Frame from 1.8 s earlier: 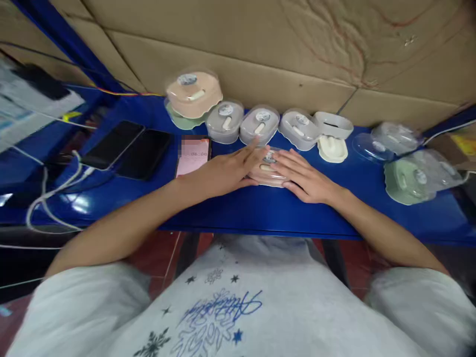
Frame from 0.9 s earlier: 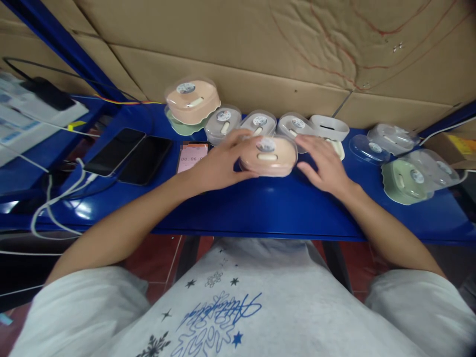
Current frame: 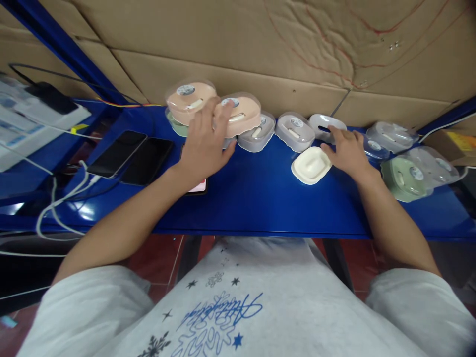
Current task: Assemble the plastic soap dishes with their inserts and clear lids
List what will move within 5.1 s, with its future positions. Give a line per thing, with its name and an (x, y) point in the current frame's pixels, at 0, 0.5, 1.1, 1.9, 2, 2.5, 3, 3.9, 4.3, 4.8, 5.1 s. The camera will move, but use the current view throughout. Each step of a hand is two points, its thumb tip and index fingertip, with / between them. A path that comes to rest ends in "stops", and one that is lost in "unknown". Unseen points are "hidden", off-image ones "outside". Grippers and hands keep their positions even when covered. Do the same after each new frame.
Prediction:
grey soap dish insert: (326, 127) (302, 162) (276, 166) (272, 164) (273, 164) (273, 165) (274, 168) (271, 178) (270, 177) (271, 175) (278, 165)
cream soap dish base: (311, 166) (282, 192) (271, 188) (275, 180) (276, 180) (278, 181) (280, 185) hidden hidden hidden hidden
clear lid with sticker: (374, 148) (374, 148) (374, 148) (374, 148) (374, 148) (325, 152) (316, 157) (270, 171) (270, 170) (271, 169) (279, 157)
left hand: (240, 142)/(234, 104) (267, 219)/(281, 204) (259, 186)/(267, 177) (254, 179)/(265, 171) (254, 179)/(265, 173) (254, 181)/(264, 173) (256, 181)/(265, 177) (259, 192)/(265, 175) (259, 191)/(264, 174) (261, 189)/(260, 173) (259, 182)/(269, 168)
right hand: (323, 142)/(328, 127) (296, 172)/(302, 168) (273, 195)/(266, 180) (287, 179)/(277, 166) (311, 153)/(305, 148) (321, 166)/(322, 142) (309, 173)/(316, 140) (277, 198)/(264, 169) (277, 196)/(263, 169) (278, 193)/(266, 165) (287, 183)/(277, 153)

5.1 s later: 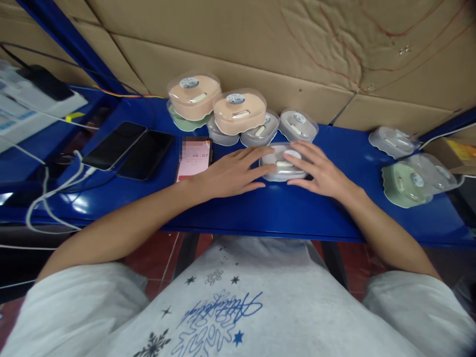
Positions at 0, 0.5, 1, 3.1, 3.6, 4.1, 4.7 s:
grey soap dish insert: (283, 166) (301, 113) stops
clear lid with sticker: (285, 158) (304, 105) stops
green soap dish insert: (404, 185) (404, 185) (383, 183) (334, 146) (334, 146) (334, 146) (323, 147)
clear lid with sticker: (410, 180) (410, 180) (390, 178) (309, 163) (309, 163) (299, 161) (307, 163)
grey soap dish insert: (433, 175) (433, 175) (433, 175) hidden (367, 156) (377, 158) (377, 158)
clear lid with sticker: (438, 172) (438, 172) (438, 172) hidden (370, 149) (382, 153) (382, 153)
left hand: (261, 181)/(272, 168) (259, 183)/(264, 177) (261, 185)/(262, 180) (260, 191)/(255, 181) (260, 192)/(255, 181) (259, 195)/(262, 186) (261, 192)/(272, 179)
right hand: (289, 184)/(281, 153) (303, 121)/(319, 87) (372, 193)/(392, 165) unknown

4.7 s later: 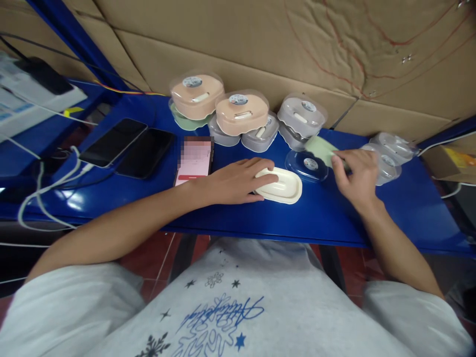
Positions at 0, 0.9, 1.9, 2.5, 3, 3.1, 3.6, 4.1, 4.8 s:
green soap dish insert: (324, 151) (277, 179) (280, 182) (276, 181) (305, 184) (323, 175) (332, 143) stops
clear lid with sticker: (306, 166) (306, 166) (282, 175) (279, 174) (309, 180) (327, 171) (337, 138) stops
cream soap dish base: (279, 185) (273, 196) hidden hidden hidden hidden hidden hidden hidden
grey soap dish insert: (385, 166) (385, 166) (385, 166) (385, 166) (385, 166) (385, 166) (385, 166) (369, 164) (288, 182)
clear lid with sticker: (387, 160) (387, 160) (387, 160) (387, 160) (387, 160) (387, 160) (387, 160) (374, 157) (293, 176)
left hand: (260, 194)/(272, 181) (260, 197)/(259, 184) (264, 193)/(278, 170) (263, 193)/(273, 173) (263, 197)/(277, 180) (263, 197)/(271, 183) (263, 197)/(270, 184) (262, 197)/(270, 183) (263, 193)/(282, 180)
right hand: (335, 157)/(329, 152) (285, 203)/(273, 191) (292, 198)/(284, 170) (286, 200)/(278, 175) (312, 202)/(310, 174) (325, 191)/(329, 165) (338, 157)/(349, 135) (383, 157)/(386, 155) (304, 195)/(300, 167)

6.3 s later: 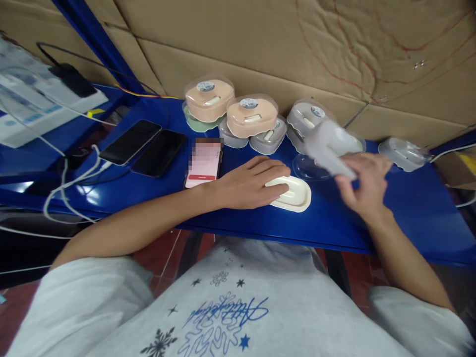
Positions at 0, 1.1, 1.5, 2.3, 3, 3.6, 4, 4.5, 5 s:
clear lid with sticker: hidden (345, 148) (350, 144) (347, 137) (347, 137) (347, 137) (347, 137) hidden hidden
grey soap dish insert: (332, 149) (376, 153) stops
cream soap dish base: (289, 193) (277, 176) (277, 171) (277, 171) (279, 170) (280, 170) (278, 170) (291, 162) (349, 123)
grey soap dish insert: (404, 155) (404, 155) (404, 155) (404, 155) (404, 155) (397, 150) (392, 129) (348, 132) hidden
clear lid with sticker: (410, 151) (410, 151) (410, 151) (410, 151) (420, 152) hidden hidden hidden hidden
left hand: (275, 192)/(283, 190) (267, 190)/(266, 181) (262, 177)/(272, 177) (263, 182)/(271, 182) (263, 186)/(273, 188) (264, 188)/(273, 189) (257, 183)/(274, 188) (268, 181)/(284, 187) (268, 184)/(271, 183)
right hand: (336, 175)/(336, 159) (343, 157)/(352, 143) (336, 163)/(334, 153) (348, 156)/(341, 151) (413, 157)/(424, 147) (389, 162)/(389, 154) (399, 139)/(394, 132) (303, 187)/(295, 170) (340, 119)/(337, 109)

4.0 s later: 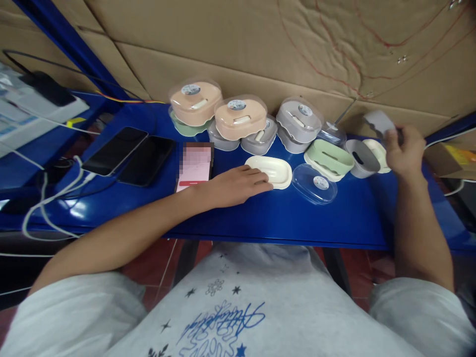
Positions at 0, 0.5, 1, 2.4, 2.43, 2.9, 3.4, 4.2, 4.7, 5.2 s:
grey soap dish insert: (299, 121) (299, 121) (299, 121) (305, 124) (304, 122) (314, 121) (326, 119) (338, 131) (347, 140) (347, 140)
cream soap dish base: hidden hidden hidden (288, 127) (288, 127) (286, 126) hidden hidden (328, 125) (328, 125)
cream soap dish base: (270, 172) (281, 163) (337, 121) (354, 129) (354, 129) (354, 129) (354, 129) hidden hidden hidden
grey soap dish insert: (381, 124) (338, 129) hidden hidden hidden hidden hidden hidden hidden hidden
grey soap dish insert: (292, 142) (292, 142) (292, 142) (292, 142) (292, 142) (292, 142) (292, 142) (292, 142) (287, 136) (300, 127)
left hand: (251, 185)/(268, 189) (261, 183)/(278, 188) (262, 186)/(265, 184) (262, 189)/(262, 186) (262, 188)/(262, 185) (251, 162)/(254, 151) (248, 169)/(261, 146) (247, 170)/(258, 154) stops
right hand: (388, 134)/(383, 126) (297, 186)/(287, 170) (330, 117)/(326, 107) (306, 128)/(298, 106) (301, 127)/(293, 103) (284, 144)/(274, 110) (283, 130)/(286, 130) (314, 122)/(302, 113) (287, 151)/(288, 140) (321, 123)/(302, 116)

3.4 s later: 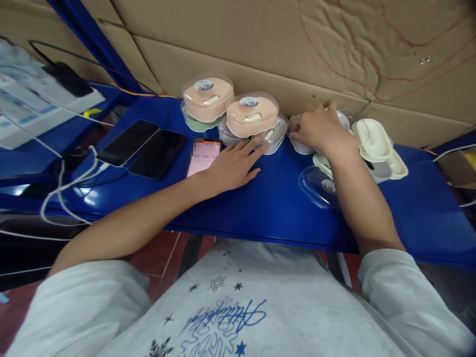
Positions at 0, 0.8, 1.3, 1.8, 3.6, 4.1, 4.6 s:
peach soap dish insert: (252, 116) (252, 116) (252, 116) (252, 116) (266, 128) (306, 121) (320, 122)
grey soap dish insert: (342, 121) (354, 134) (364, 143) stops
grey soap dish insert: (300, 144) (300, 144) (300, 136) (314, 127) (306, 157) stops
cream soap dish base: hidden hidden hidden hidden (263, 143) (266, 178) (267, 182)
left hand: (256, 167)/(270, 145) (255, 168)/(267, 153) (254, 169)/(266, 157) (255, 169)/(268, 155) (262, 152)/(264, 137) (240, 126)/(223, 84) (226, 114)/(212, 84)
right hand: (293, 130)/(296, 130) (326, 123)/(313, 113) (296, 151)/(297, 140) (333, 125)/(314, 117) (268, 151)/(256, 136) (286, 129)/(275, 120) (257, 172)/(244, 160)

